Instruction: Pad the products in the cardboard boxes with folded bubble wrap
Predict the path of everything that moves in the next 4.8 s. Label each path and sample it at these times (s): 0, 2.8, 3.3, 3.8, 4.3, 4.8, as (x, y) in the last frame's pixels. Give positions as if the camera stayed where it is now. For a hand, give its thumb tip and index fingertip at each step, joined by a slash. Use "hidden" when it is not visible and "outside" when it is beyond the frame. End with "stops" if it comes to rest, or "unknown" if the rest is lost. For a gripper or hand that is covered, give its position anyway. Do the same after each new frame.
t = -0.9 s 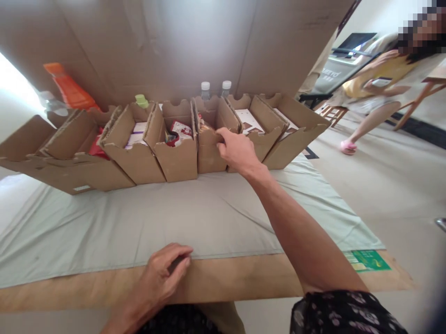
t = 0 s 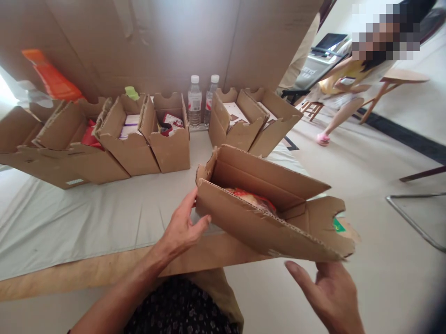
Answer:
cardboard box with red snack bag: (261, 206) (194, 162) stops
bubble wrap sheet: hidden outside outside (116, 248) (169, 228) (179, 227)
left hand: (207, 215)/(205, 190) outside outside (27, 268)/(47, 252) (118, 252)/(127, 241) (129, 245)/(136, 236)
right hand: (287, 255)/(295, 232) (229, 207)/(229, 201) (125, 259)/(119, 218) (190, 230)/(179, 235) (234, 236)/(228, 230) (225, 216)/(229, 206)

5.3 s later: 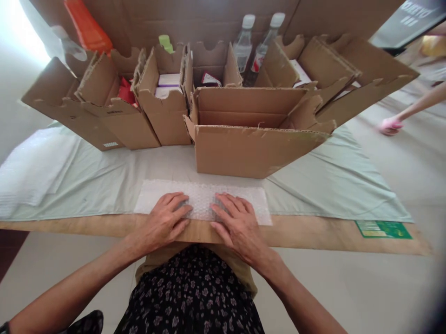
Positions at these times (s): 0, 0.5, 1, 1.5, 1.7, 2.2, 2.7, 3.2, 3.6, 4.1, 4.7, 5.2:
bubble wrap sheet: (202, 201) (207, 201) (206, 208) (183, 218) (176, 211) (172, 192) (179, 200) (177, 198) (179, 199) (181, 194) (184, 193) (182, 189)
left hand: (186, 217)/(192, 210) (153, 194)/(152, 186) (136, 188)/(135, 189) (169, 185)/(177, 175) (160, 251)/(175, 219) (164, 215)/(158, 193) (167, 233)/(172, 227) (168, 225)/(168, 214) (169, 217)/(172, 207) (169, 217)/(178, 209) (172, 199)/(177, 194) (166, 216)/(171, 202)
right hand: (218, 217)/(214, 207) (269, 205)/(272, 197) (259, 222)/(263, 215) (207, 270)/(199, 250) (205, 253)/(197, 237) (199, 221)/(188, 210) (193, 224)/(184, 223) (194, 220)/(185, 219) (196, 222)/(187, 214) unknown

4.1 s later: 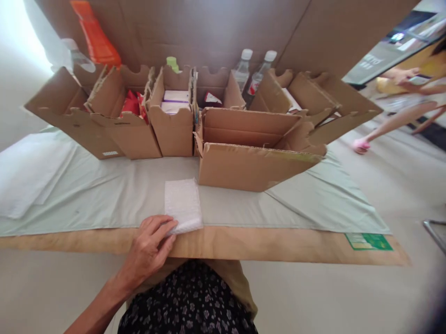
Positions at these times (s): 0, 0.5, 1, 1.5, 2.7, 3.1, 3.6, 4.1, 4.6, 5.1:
cardboard box with red snack bag: (251, 150) (251, 150) (251, 150) (251, 150) (261, 151) (256, 151) (256, 148) (251, 154) (276, 136) (262, 184)
bubble wrap sheet: (183, 207) (185, 206) (186, 203) (184, 238) (314, 121) (215, 143) stops
left hand: (170, 232)/(179, 223) (173, 213)/(178, 207) (169, 232)/(173, 215) (193, 242)/(192, 223) (203, 172)/(217, 172) (202, 173)/(216, 174) (203, 168)/(215, 166) (207, 174)/(190, 144) (218, 194)/(203, 164) (219, 233)/(208, 203)

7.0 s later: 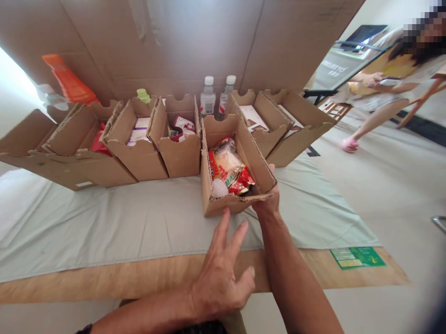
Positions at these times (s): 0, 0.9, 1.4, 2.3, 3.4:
cardboard box with red snack bag: (232, 169) (220, 114) stops
cardboard box with maroon item and packet: (178, 137) (178, 137) (178, 137) (236, 218) (231, 168)
left hand: (243, 267)/(245, 222) (226, 209)/(226, 179) (164, 215)/(170, 204) (154, 214)/(151, 193) (186, 227)/(177, 193)
right hand: (269, 161)/(245, 154) (260, 165)/(247, 166) (218, 178)/(217, 167) (306, 248)/(309, 220) (239, 199)/(242, 195)

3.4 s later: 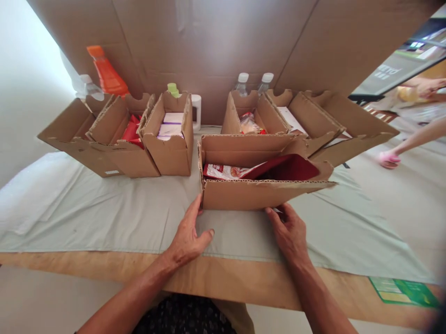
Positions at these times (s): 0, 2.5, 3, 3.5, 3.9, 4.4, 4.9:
bubble wrap sheet: hidden (25, 187) outside outside (202, 243) (208, 236) (211, 238)
left hand: (209, 229)/(201, 193) outside outside (47, 328)/outside (152, 221)/(164, 209) (189, 257)/(201, 241) (171, 252)/(180, 245)

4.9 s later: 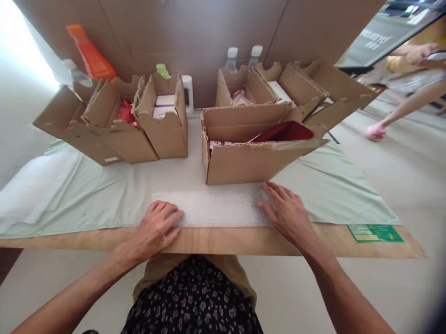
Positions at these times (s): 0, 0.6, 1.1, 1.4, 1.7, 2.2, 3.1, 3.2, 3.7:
bubble wrap sheet: (213, 208) (200, 221) (189, 230) (186, 203) (185, 203) (184, 204) (186, 213) (188, 212) (185, 216)
left hand: (178, 221)/(185, 215) (159, 188)/(172, 184) (166, 265)/(184, 252) (171, 225)/(174, 214) (170, 223)/(171, 208) (173, 243)/(177, 229) (173, 229)/(178, 220) (175, 221)/(178, 213) (174, 235)/(177, 221)
right hand: (262, 201)/(259, 192) (227, 269)/(229, 235) (217, 265)/(210, 260) (214, 237)/(212, 210) (206, 240)/(198, 228) (200, 233)/(191, 230) (198, 230)/(193, 221) (200, 228)/(194, 218) (191, 227)/(189, 219)

